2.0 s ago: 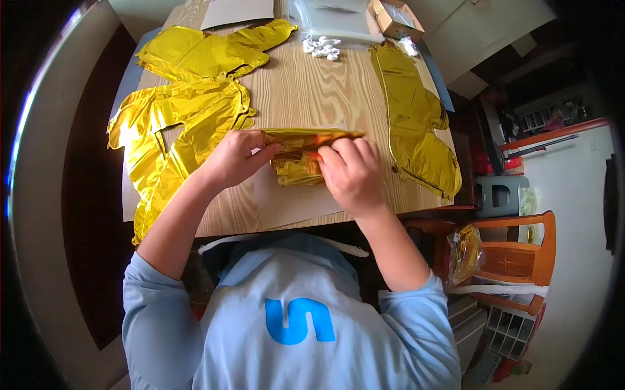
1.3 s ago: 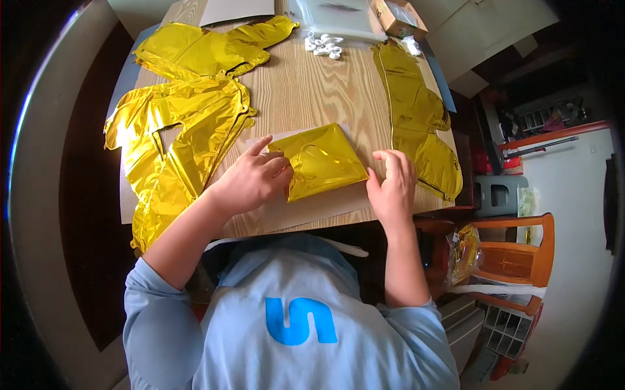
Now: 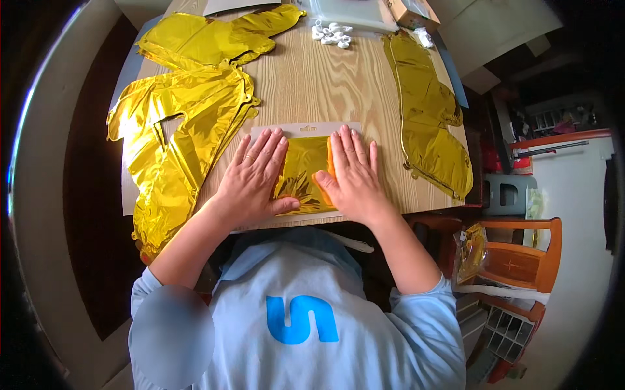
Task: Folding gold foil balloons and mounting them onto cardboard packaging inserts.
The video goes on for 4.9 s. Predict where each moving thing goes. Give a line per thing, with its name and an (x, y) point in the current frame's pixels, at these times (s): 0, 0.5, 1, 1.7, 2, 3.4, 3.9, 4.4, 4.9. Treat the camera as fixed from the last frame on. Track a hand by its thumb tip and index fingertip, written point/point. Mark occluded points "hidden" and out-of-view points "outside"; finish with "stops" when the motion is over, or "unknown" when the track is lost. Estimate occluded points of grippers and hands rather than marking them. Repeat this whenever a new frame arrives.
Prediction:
folded gold foil balloon: (305, 174) (303, 175) (314, 168) (309, 170) (322, 174) (312, 177) (312, 177) (310, 214) (314, 210)
cardboard packaging insert: (305, 175) (305, 175) (305, 175) (305, 175) (305, 175) (305, 175) (305, 175) (307, 209) (312, 207)
clear plastic bag with warning text: hidden hidden hidden hidden hidden (318, 145) (299, 89) (306, 119) (300, 118)
left hand: (298, 202)/(281, 139) (296, 201)/(280, 138) (327, 196)/(307, 143) (319, 200)/(290, 147) (322, 200)/(295, 152) (303, 124)/(317, 79) (253, 56)/(264, 29) (264, 114)/(280, 93) (280, 131)/(291, 119)
right hand: (319, 173)/(339, 131) (317, 170)/(334, 126) (310, 172)/(326, 131) (315, 169)/(331, 126) (362, 13)/(372, 16) (305, 102)/(314, 104) (336, 123)/(340, 107) (361, 198)/(370, 176) (321, 240)/(317, 229)

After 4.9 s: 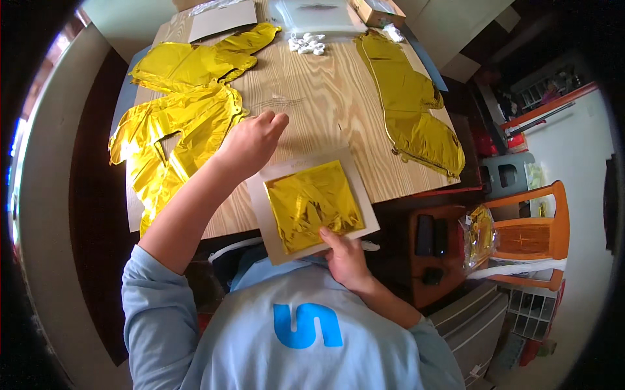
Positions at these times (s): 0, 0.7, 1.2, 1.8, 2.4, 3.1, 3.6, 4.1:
folded gold foil balloon: (312, 206) (331, 204) (322, 205) (320, 198) (314, 200) (300, 189) (296, 200) (313, 245)
cardboard packaging insert: (311, 206) (331, 202) (319, 203) (313, 194) (308, 197) (296, 188) (294, 204) (309, 247)
clear plastic bag with warning text: (288, 122) (281, 127) (280, 140) (289, 151) (286, 161) (291, 184) (292, 201) (309, 245)
left hand: (271, 137)/(280, 124) (280, 153)/(281, 145) (294, 170)/(294, 159) (309, 200)/(313, 185) (312, 198)/(317, 181) (309, 232)/(315, 209) (242, 207)/(215, 181) (262, 225)/(252, 188)
right hand: (324, 237)/(319, 227) (345, 225)/(344, 206) (328, 222)/(326, 207) (317, 221)/(315, 214) (314, 224)/(311, 212) (314, 222)/(307, 222) (321, 231)/(313, 220) (367, 213)/(347, 210)

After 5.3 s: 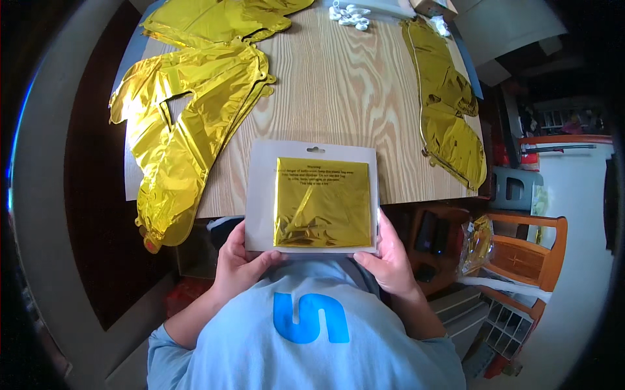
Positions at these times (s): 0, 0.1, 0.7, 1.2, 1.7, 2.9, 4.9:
folded gold foil balloon: (322, 203) (323, 197) (324, 183) (322, 168) (328, 169) (329, 155) (312, 163)
cardboard packaging insert: (312, 198) (314, 192) (315, 180) (313, 166) (319, 165) (323, 155) (314, 159)
clear plastic bag with warning text: (312, 198) (314, 192) (315, 181) (313, 168) (319, 168) (323, 157) (314, 159)
left hand: (276, 255)/(265, 216) (274, 249)/(272, 227) (283, 236)/(279, 241) (283, 224)/(279, 185) (288, 219)/(281, 180) (306, 207)/(309, 198) (302, 215)/(305, 204)
right hand: (355, 250)/(367, 200) (355, 246)/(365, 202) (358, 228)/(356, 227) (356, 226)/(350, 218) (320, 220)/(310, 227) (319, 226)/(338, 188) (393, 46)/(393, 44)

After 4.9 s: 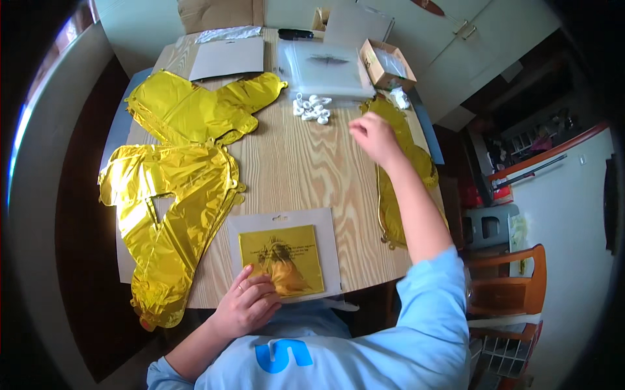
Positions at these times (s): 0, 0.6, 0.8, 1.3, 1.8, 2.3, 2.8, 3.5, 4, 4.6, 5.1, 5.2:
folded gold foil balloon: (281, 261) (281, 263) (281, 261) (280, 260) (282, 261) (282, 262) (279, 254) (281, 250) (280, 249) (281, 250) (277, 258) (276, 257)
cardboard packaging insert: (283, 257) (285, 258) (284, 256) (284, 256) (284, 258) (285, 258) (283, 251) (286, 247) (285, 245) (286, 246) (281, 254) (280, 253)
thin translucent inflation straw: hidden hidden hidden (312, 306) (321, 271) (321, 268) (318, 254) stops
left hand: (276, 305)/(278, 298) (275, 306)/(278, 297) (275, 305)/(277, 296) (275, 298)/(276, 290) (274, 299)/(275, 294) (273, 299)/(276, 295) (272, 294)/(275, 288) (289, 308)/(305, 292) (290, 309)/(305, 293) (292, 312)/(306, 293) (298, 306)/(303, 295) (296, 305)/(302, 298)
right hand: (351, 137)/(351, 135) (375, 130)/(380, 125) (369, 237)/(369, 232) (329, 313)/(324, 307) (324, 293)/(330, 278) (332, 286)/(336, 280) (329, 280)/(337, 276) (338, 297)/(344, 295) (341, 296)/(347, 292) (342, 291)/(346, 289) (310, 324)/(316, 319) (312, 311)/(317, 307)

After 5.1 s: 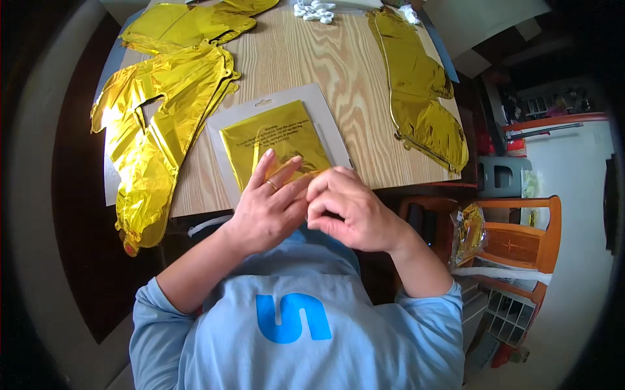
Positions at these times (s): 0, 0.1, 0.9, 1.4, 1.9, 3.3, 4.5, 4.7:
folded gold foil balloon: (274, 144) (272, 142) (262, 148) (268, 146) (270, 148) (274, 160) (279, 153) (280, 152)
cardboard packaging insert: (279, 139) (277, 137) (268, 144) (271, 144) (272, 145) (278, 155) (282, 148) (282, 147)
clear plastic bag with warning text: (279, 140) (277, 138) (268, 145) (272, 144) (272, 146) (278, 155) (282, 148) (282, 147)
thin adhesive liner strip: hidden (311, 182) (199, 229) (170, 259) hidden hidden hidden hidden
left hand: (300, 211)/(305, 194) (297, 207)/(303, 194) (176, 247)/(175, 245) (179, 267)/(175, 265) (167, 247)/(164, 248) (232, 205)/(223, 204) (286, 229)/(301, 176) (286, 229)/(302, 176)
right hand: (312, 226)/(320, 218) (315, 210)/(322, 203) (327, 210)/(326, 192) (331, 210)/(328, 192) (333, 211)/(330, 192) (325, 190)/(333, 187) (329, 162)/(331, 155) (329, 152)/(332, 137)

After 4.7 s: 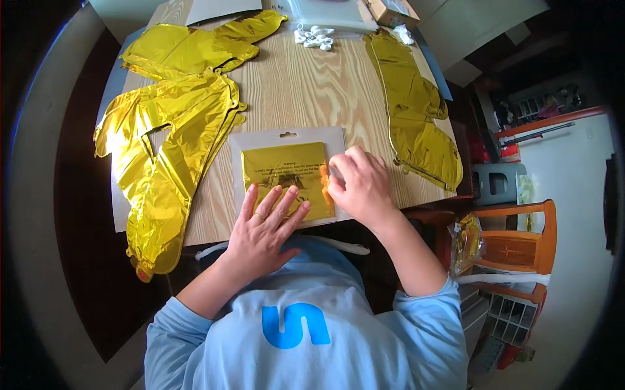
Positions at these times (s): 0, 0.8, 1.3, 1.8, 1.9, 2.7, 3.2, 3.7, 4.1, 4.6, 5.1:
folded gold foil balloon: (287, 181) (287, 181) (286, 182) (340, 243) (361, 244) hidden hidden hidden hidden hidden hidden
cardboard packaging insert: (289, 176) (291, 177) (290, 178) (342, 238) (363, 238) hidden hidden hidden hidden hidden hidden
clear plastic bag with warning text: (289, 176) (291, 177) (290, 178) (342, 238) (363, 238) hidden hidden hidden hidden hidden hidden
left hand: (294, 253)/(309, 204) (294, 254)/(309, 204) (294, 256)/(306, 203) (308, 277)/(328, 269) (325, 276)/(348, 272) (273, 245)/(276, 228) (272, 248)/(271, 230) (190, 258)/(186, 241) (163, 265)/(163, 254) (160, 256)/(153, 253) (157, 242)/(147, 243)
right hand: (333, 180)/(336, 166) (331, 168)/(333, 141) (305, 251)/(314, 199) (376, 205)/(376, 179) (393, 215)/(385, 210) (421, 154)/(420, 152) (421, 146)/(428, 140) (469, 191)/(467, 180) (215, 190)/(206, 173) (185, 248)/(176, 241) (178, 250)/(170, 239)

